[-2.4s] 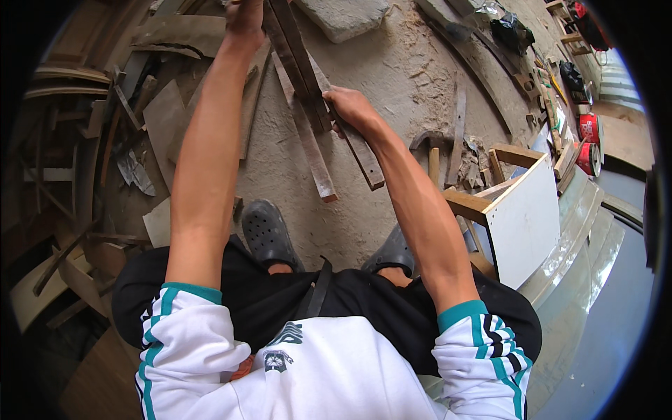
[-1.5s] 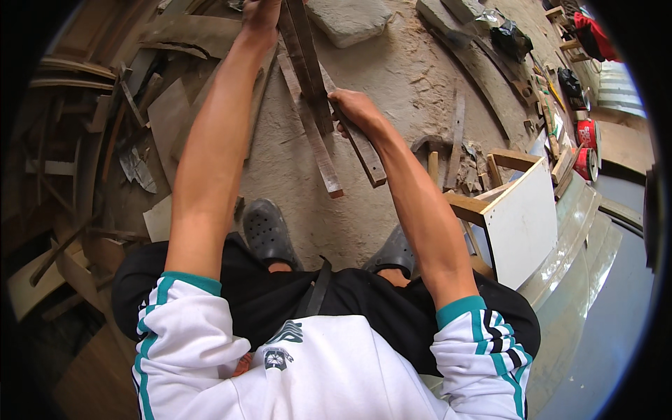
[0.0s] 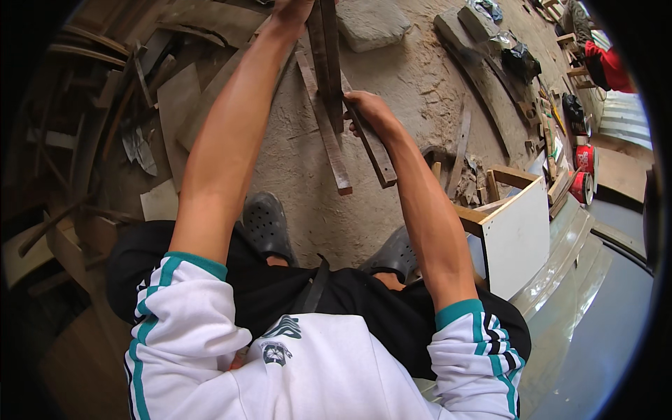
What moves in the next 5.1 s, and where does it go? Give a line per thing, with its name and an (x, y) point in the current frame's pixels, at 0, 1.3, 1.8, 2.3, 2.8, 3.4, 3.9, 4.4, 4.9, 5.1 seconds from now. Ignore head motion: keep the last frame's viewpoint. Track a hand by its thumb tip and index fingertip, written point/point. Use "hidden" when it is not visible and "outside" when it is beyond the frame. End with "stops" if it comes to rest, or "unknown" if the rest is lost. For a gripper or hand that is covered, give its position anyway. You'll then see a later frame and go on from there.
wooden cross with dark crossbar: (323, 113) (323, 96) (328, 103) (335, 100) (324, 149) (343, 122) (347, 124) (345, 124) (347, 127) (345, 134)
wooden cross of two slats: (344, 100) (374, 69) (357, 17) (369, 19) stops
left hand: outside (329, 28)/(331, 40) (345, 68)/(334, 83) (343, 52)/(323, 67) (323, 117)/(295, 120) (336, 110)/(333, 104) (348, 125)/(339, 119) (339, 117)/(336, 115) (336, 138)/(337, 121) (336, 143)/(337, 127)
right hand: (348, 95)/(342, 102) (400, 92)/(407, 83) (380, 42)/(390, 33) (395, 32)/(405, 24) (380, 134)/(392, 126) (381, 127)/(387, 112) (439, 147)/(445, 148) (403, 169)/(409, 168) (388, 134)/(393, 126) (369, 124)/(372, 120)

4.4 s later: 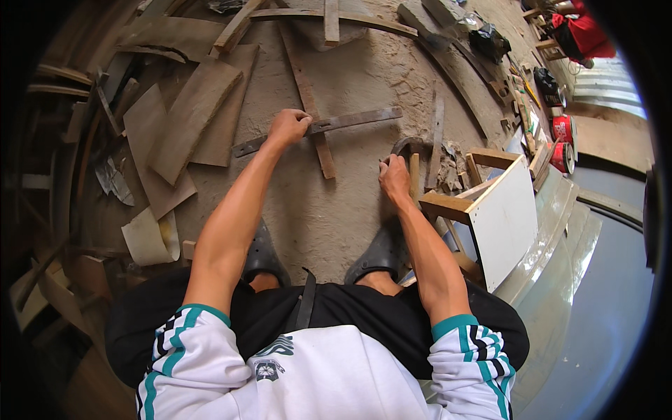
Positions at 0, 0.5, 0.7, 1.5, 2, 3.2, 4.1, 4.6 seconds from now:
claw hammer with wooden handle: (415, 156) (415, 156) (415, 156) (415, 156) (415, 156) (410, 151) (393, 138) (331, 126)
left hand: (311, 121)/(307, 119) (309, 142)/(308, 125) (310, 148)/(309, 131) (312, 144)/(306, 131) (312, 144)/(306, 132) (315, 132)/(314, 128) (318, 132)/(317, 129) (319, 135)/(318, 129)
right hand: (381, 164)/(387, 162) (362, 132)/(366, 122) (342, 124)/(344, 120) (325, 129)/(326, 125) (325, 130)/(325, 126) (388, 161)/(405, 160) (385, 147)/(393, 154) (324, 138)/(335, 144)

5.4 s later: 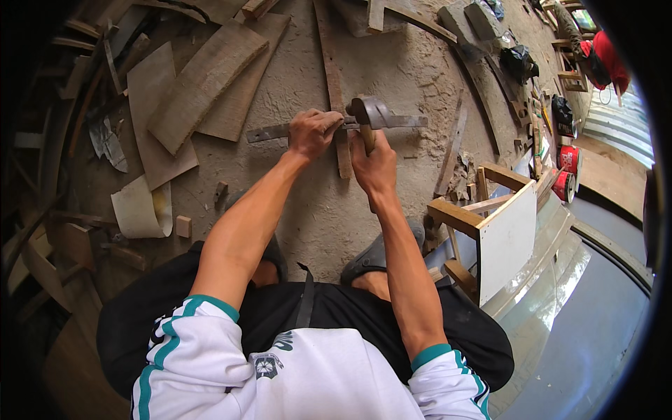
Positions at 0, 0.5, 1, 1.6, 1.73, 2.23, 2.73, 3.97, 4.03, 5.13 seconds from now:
claw hammer with wooden handle: (368, 123) (370, 116) (374, 128) (369, 123) (379, 125) (365, 132) (352, 138) (377, 128) (382, 132) (366, 140)
left hand: (340, 122)/(340, 117) (340, 123)/(341, 117) (333, 131)/(329, 111) (313, 138)/(304, 123) (317, 138)/(303, 124) (325, 137)/(306, 123) stops
right hand: (354, 131)/(363, 137) (353, 128)/(363, 126) (359, 136)/(368, 135) (357, 135)/(364, 132) (360, 131)/(366, 129) (351, 143)/(358, 138) (347, 147)/(353, 143) (353, 136)/(359, 130) (353, 144)/(360, 135) (351, 149)/(356, 147)

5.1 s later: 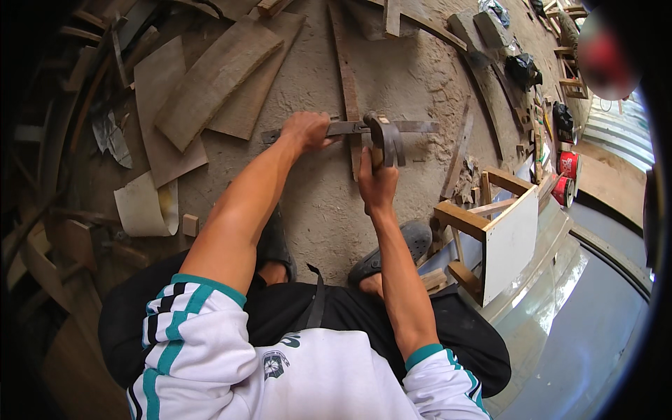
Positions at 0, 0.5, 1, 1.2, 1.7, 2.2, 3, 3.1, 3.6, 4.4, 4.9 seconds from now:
claw hammer with wooden handle: (382, 143) (371, 142) (393, 134) (374, 144) (396, 133) (374, 138) (385, 136) (402, 135) (377, 140) (395, 132) (384, 143)
right hand: (363, 151)/(368, 149) (363, 152)/(365, 150) (373, 140)/(375, 138) (366, 151)/(368, 151) (373, 137)/(374, 142) (367, 141)/(371, 147) (374, 140)/(373, 155) (378, 144)/(378, 152) (368, 140)/(370, 151) (376, 138)/(376, 145) (371, 144)/(375, 152)

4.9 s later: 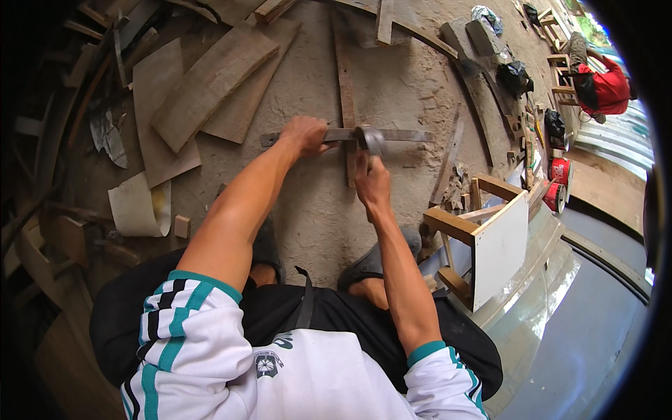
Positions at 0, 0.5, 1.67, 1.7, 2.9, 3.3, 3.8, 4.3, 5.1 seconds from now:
wooden cross with dark crossbar: (349, 134) (348, 135) (333, 131) (332, 131) (324, 136) (321, 141) (333, 101) (346, 115) (357, 113)
claw hammer with wooden handle: (369, 145) (372, 140) (411, 169) (410, 169) (381, 175) stops
left hand: (332, 146)/(316, 135) (333, 145)/(316, 134) (317, 143)/(298, 128) (315, 142)/(296, 128) (317, 146)/(293, 133) (312, 152)/(286, 142) (321, 119)/(307, 107) (327, 133)/(315, 117) outside/(229, 3)
right hand: (360, 149)/(364, 158) (365, 146)/(363, 162) (400, 175)/(407, 180) (397, 175)/(405, 180) (324, 171)/(342, 163) (317, 169)/(333, 166) (342, 118)/(349, 108) (443, 103)/(446, 97) (448, 110)/(448, 109)

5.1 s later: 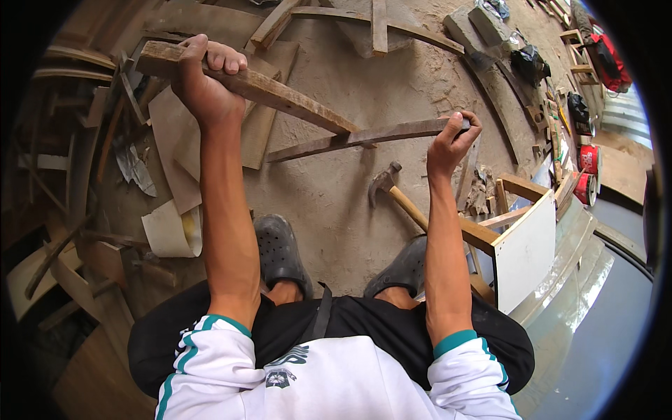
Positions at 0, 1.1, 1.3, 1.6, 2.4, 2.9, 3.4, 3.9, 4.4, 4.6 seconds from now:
wooden cross with dark crossbar: (353, 138) (351, 140) (352, 142) (355, 140) (358, 138) (359, 139) (347, 132) (326, 153) (331, 145) (336, 146)
left hand: (198, 36)/(202, 56) (212, 24)/(211, 32) (204, 36)/(204, 46) (200, 38)/(204, 44) (206, 23)/(206, 43) (205, 28)/(205, 45) (316, 92)/(317, 100) (325, 139)/(309, 146) (332, 135)/(321, 129) (339, 144)/(324, 128)
right hand: (457, 114)/(457, 112) (457, 111)/(457, 112) (456, 116)/(456, 116) (455, 116)/(455, 117) (454, 110)/(457, 110) (453, 111)/(457, 112) (456, 99)/(455, 101) (414, 126)/(412, 133) (422, 139)/(417, 144) (437, 148)/(433, 149)

